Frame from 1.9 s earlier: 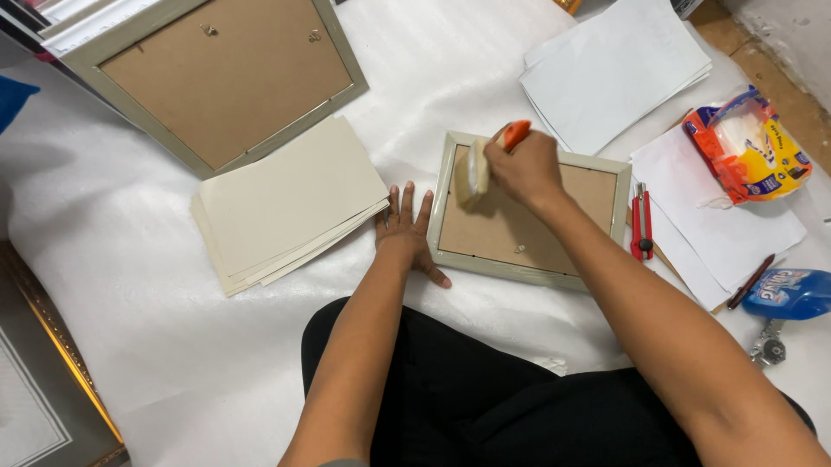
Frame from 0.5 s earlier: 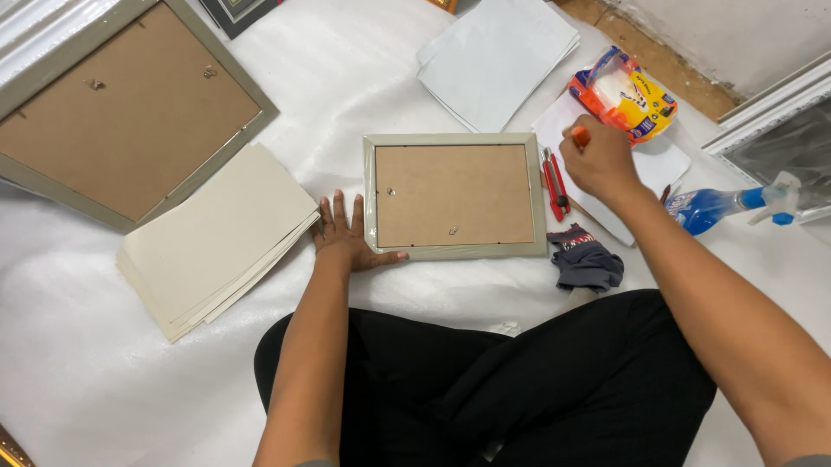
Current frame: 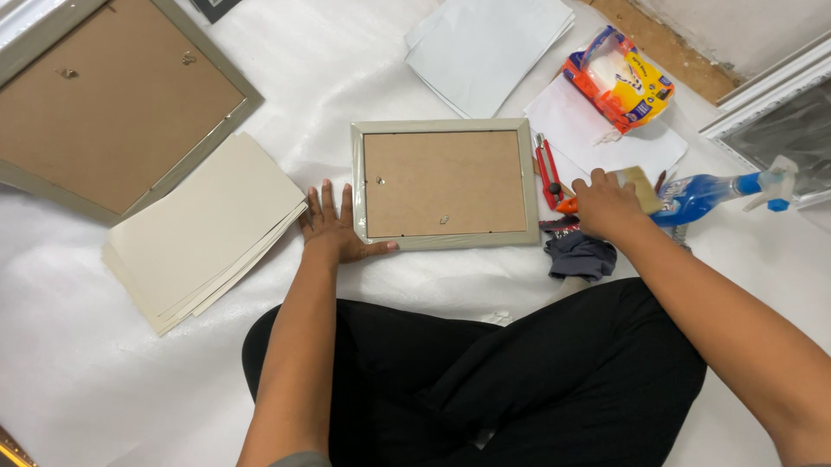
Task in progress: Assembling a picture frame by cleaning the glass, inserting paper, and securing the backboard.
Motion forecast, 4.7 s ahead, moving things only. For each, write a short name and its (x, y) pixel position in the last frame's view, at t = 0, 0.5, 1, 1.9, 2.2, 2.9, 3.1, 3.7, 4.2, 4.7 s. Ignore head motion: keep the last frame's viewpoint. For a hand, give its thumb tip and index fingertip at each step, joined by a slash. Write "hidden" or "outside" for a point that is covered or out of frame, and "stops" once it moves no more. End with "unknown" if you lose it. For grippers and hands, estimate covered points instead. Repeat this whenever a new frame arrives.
white ornate picture frame: (444, 183) (444, 183) (444, 183) (453, 157) (446, 131) (381, 76) (397, 121) (411, 148) (376, 124) (364, 126)
dark grey cloth: (579, 253) (566, 223) (531, 220) (554, 197) (544, 170) (550, 181) (542, 196) (550, 143) (486, 150) (450, 193)
left hand: (399, 244)/(347, 187) (400, 242)/(348, 185) (404, 235)/(350, 181) (435, 237)/(449, 187) (441, 211)/(444, 166) (348, 121)/(354, 134) (334, 141)/(337, 142) (371, 172)/(363, 164) (350, 163)/(343, 155) (338, 165)/(335, 162)
right hand: (589, 216)/(580, 186) (559, 191)/(554, 190) (524, 192)/(536, 175) (546, 148)/(541, 151) (563, 103)/(537, 122) (514, 129)/(516, 132) (504, 139)/(504, 144) (551, 149)/(555, 121) (466, 201)/(467, 188) (439, 236)/(432, 227)

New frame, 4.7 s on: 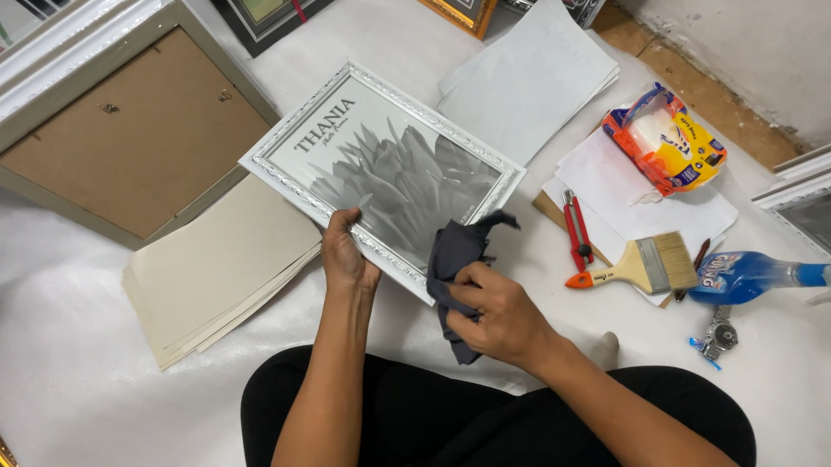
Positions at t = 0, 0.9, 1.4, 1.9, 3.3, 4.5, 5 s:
white ornate picture frame: (383, 176) (433, 220) (454, 248) (455, 259) (477, 300) (475, 238) (466, 220)
dark grey cloth: (460, 270) (535, 228) (543, 224) (556, 208) (457, 153) (457, 316) (436, 299)
left hand: (353, 216)/(352, 208) (372, 239)/(365, 228) (389, 257)/(387, 242) (391, 266)/(393, 249) (422, 231)/(441, 247) (435, 236)/(428, 231) (416, 232)/(417, 229)
right hand: (447, 307)/(440, 297) (533, 221)/(524, 203) (547, 211)/(538, 194) (560, 197)/(552, 183) (438, 200)/(422, 171) (424, 372)/(446, 327) (423, 340)/(424, 283)

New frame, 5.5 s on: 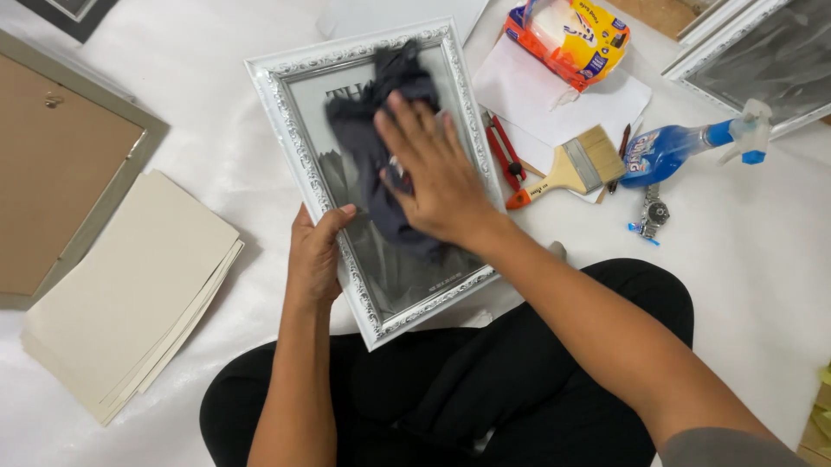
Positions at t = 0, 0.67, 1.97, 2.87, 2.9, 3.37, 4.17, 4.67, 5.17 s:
white ornate picture frame: (390, 179) (422, 213) (445, 225) (420, 223) (422, 225) (424, 228) (334, 188) (278, 167) (236, 154)
dark grey cloth: (383, 143) (443, 96) (394, 116) (455, 120) (442, 122) (436, 111) (435, 138) (413, 163) (398, 163)
left hand: (347, 216)/(340, 194) (373, 231)/(365, 214) (389, 255)/(395, 243) (371, 249)/(382, 230) (373, 250)/(384, 231) (374, 253)/(385, 235) (267, 229)/(256, 216) (211, 216)/(199, 202) (200, 210)/(180, 195)
right hand: (382, 175)/(380, 117) (425, 110)/(436, 51) (379, 154)/(373, 83) (437, 87)/(430, 60) (429, 94)/(420, 65) (422, 114)/(411, 88) (440, 130)/(420, 109) (426, 162)/(395, 145) (411, 166)/(386, 135)

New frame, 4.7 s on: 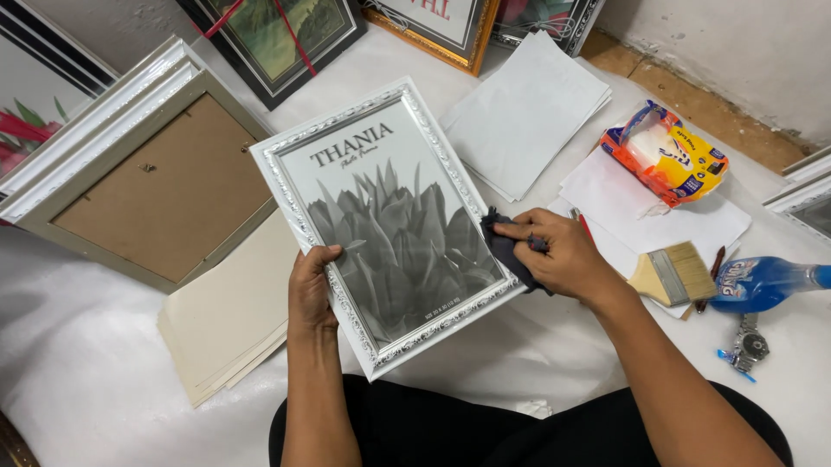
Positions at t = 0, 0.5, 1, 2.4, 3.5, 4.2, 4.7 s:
white ornate picture frame: (392, 227) (360, 210) (359, 213) (454, 222) (418, 208) (409, 201) (402, 204)
dark grey cloth: (509, 246) (493, 244) (464, 285) (626, 179) (568, 244) (497, 242) (476, 280)
left hand: (333, 256)/(326, 243) (323, 249)/(309, 233) (333, 249)/(319, 239) (353, 283)/(368, 261) (358, 267)/(362, 244) (367, 268)/(368, 243) (370, 269)/(362, 240)
right hand: (521, 248)/(496, 229) (505, 248)/(488, 219) (471, 287)/(469, 237) (646, 166)/(647, 160) (606, 184)/(604, 170) (468, 261)/(469, 258) (502, 234)/(498, 237)

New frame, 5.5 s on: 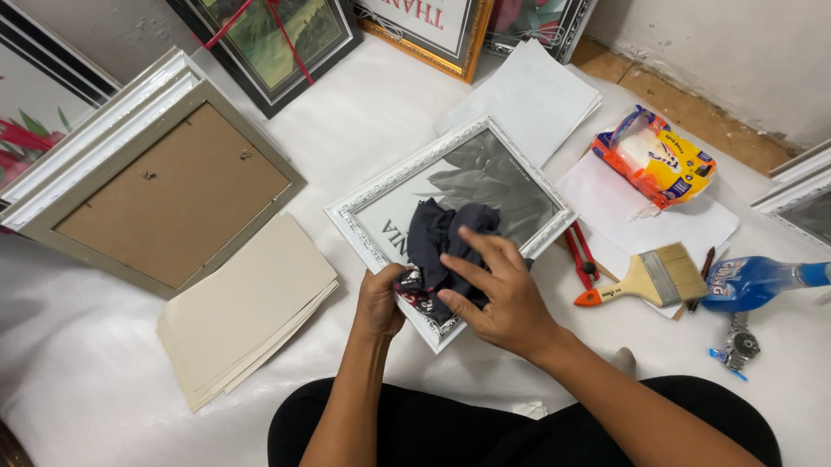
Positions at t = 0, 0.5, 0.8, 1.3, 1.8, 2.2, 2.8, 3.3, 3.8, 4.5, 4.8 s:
white ornate picture frame: (451, 228) (459, 239) (485, 266) (512, 288) (477, 265) (411, 222) (407, 214) (386, 197) (401, 180) (406, 227) (378, 218)
dark grey cloth: (444, 249) (477, 235) (451, 239) (492, 217) (560, 190) (498, 207) (539, 208) (440, 366) (467, 347) (549, 305) (545, 294)
left hand: (411, 275)/(405, 254) (416, 256)/(423, 246) (428, 273)/(440, 265) (462, 323)/(465, 300) (412, 304)/(413, 270) (370, 278)/(364, 249) (373, 270)/(370, 243) (366, 258)/(387, 239) (408, 277)/(400, 242) (289, 259)/(332, 225) (325, 266)/(339, 244)
right hand: (442, 292)/(442, 256) (466, 278)/(457, 235) (455, 280)/(425, 241) (509, 238)/(475, 205) (575, 209)/(562, 168) (509, 252)/(491, 217) (550, 231)/(534, 213) (426, 325)/(413, 285) (473, 276)/(451, 265) (549, 254)/(528, 234) (504, 228)/(530, 264)

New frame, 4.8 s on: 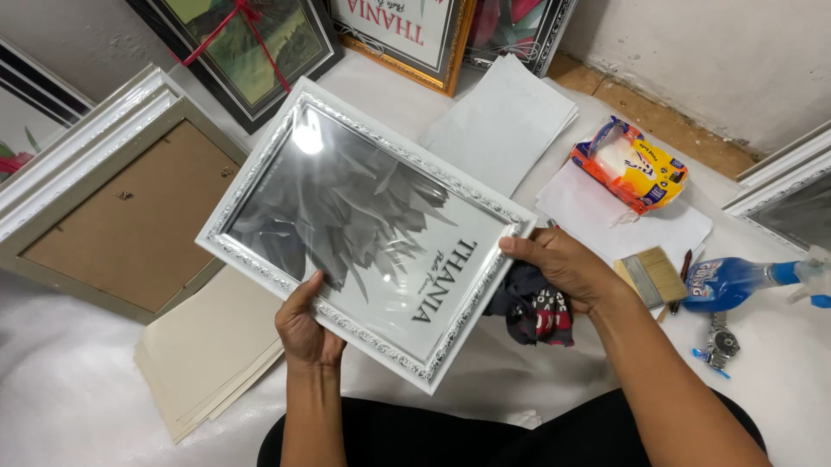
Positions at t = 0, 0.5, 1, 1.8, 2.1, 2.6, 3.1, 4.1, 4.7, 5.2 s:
white ornate picture frame: (365, 233) (335, 226) (343, 231) (322, 231) (345, 235) (363, 231) (387, 239) (463, 301) (487, 318) (490, 327)
dark grey cloth: (534, 306) (550, 252) (537, 251) (449, 317) (480, 290) (516, 225) (410, 315) (453, 244) (486, 229) (481, 241)
left hand: (311, 283)/(325, 260) (304, 283)/(313, 264) (310, 283)/(319, 265) (302, 272)/(306, 264) (316, 282)/(322, 266) (337, 279)/(343, 266) (352, 268)/(361, 256) (438, 320)/(436, 295) (446, 341)/(446, 335) (449, 348)/(439, 344)
right hand: (491, 241)/(517, 276) (544, 227)/(547, 220) (566, 184)/(563, 201) (445, 347)/(437, 338) (469, 274)/(472, 263) (531, 199)/(537, 186) (409, 333)/(408, 299) (460, 263)/(459, 231) (500, 237)/(498, 199) (484, 252)/(488, 229)

